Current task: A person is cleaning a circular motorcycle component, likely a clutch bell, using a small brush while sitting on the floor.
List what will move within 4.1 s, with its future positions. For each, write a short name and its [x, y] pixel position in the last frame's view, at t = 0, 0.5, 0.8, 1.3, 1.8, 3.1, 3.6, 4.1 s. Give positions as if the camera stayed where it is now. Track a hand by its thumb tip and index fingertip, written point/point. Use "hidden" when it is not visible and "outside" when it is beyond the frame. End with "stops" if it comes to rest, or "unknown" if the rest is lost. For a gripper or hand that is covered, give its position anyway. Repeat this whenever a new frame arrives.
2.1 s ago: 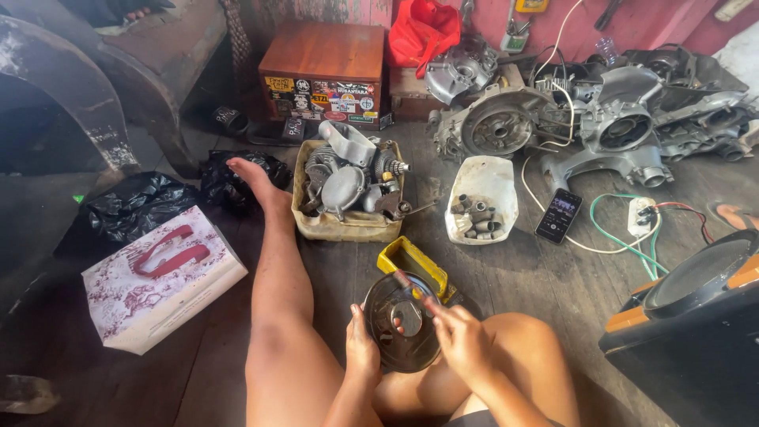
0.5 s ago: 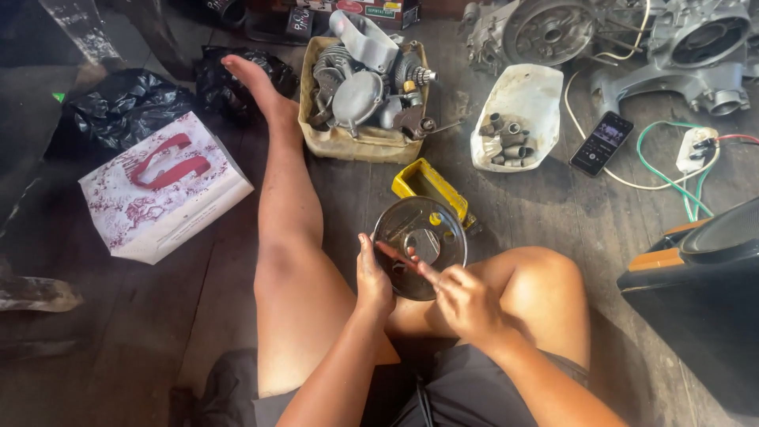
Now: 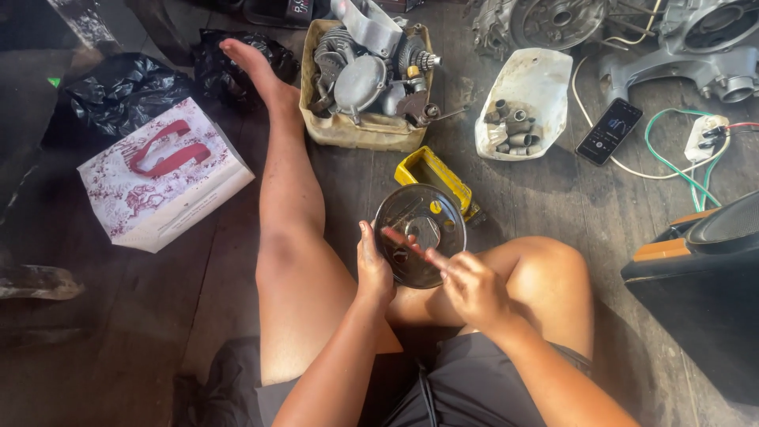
round dark metal clutch bell: [419, 236] [416, 243] [416, 252] [420, 258] [420, 256] [388, 219] [406, 238] [413, 235]
red toothbrush: [413, 247] [416, 255] [438, 229] [440, 231] [437, 222] [447, 261] [451, 246] [452, 221]
left hand: [355, 216]/[400, 223] [370, 225]/[385, 214] [390, 214]/[394, 218] [388, 217]/[399, 235] [384, 215]/[395, 233] [334, 211]/[354, 216] [361, 208]/[372, 211] [363, 210]/[377, 222]
right hand: [441, 275]/[432, 267] [447, 272]/[439, 266] [469, 247]/[458, 237] [467, 250]/[456, 237] [465, 243]/[455, 234] [474, 286]/[466, 280] [471, 271]/[463, 258] [475, 250]/[468, 238]

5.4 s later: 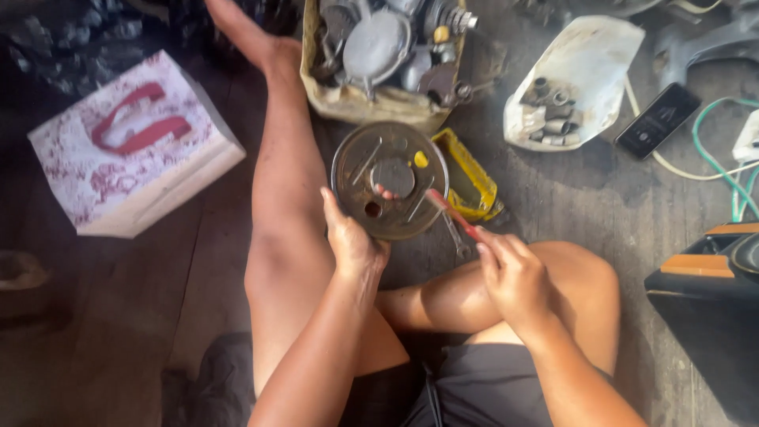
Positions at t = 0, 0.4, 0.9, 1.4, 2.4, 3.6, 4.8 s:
round dark metal clutch bell: [389, 180] [382, 178] [386, 184] [391, 193] [395, 192] [405, 196] [410, 203]
red toothbrush: [458, 218] [430, 239] [425, 248] [426, 255] [462, 218] [418, 250] [451, 235]
left hand: [319, 188]/[364, 182] [306, 182]/[356, 178] [307, 179]/[360, 181] [311, 186]/[364, 191] [316, 183]/[367, 189] [336, 188]/[376, 196] [344, 205]/[377, 203]
right hand: [483, 247]/[474, 235] [466, 264]/[456, 253] [458, 269]/[451, 258] [455, 276]/[453, 269] [488, 243]/[482, 237] [450, 267]/[441, 259] [484, 248]/[477, 242]

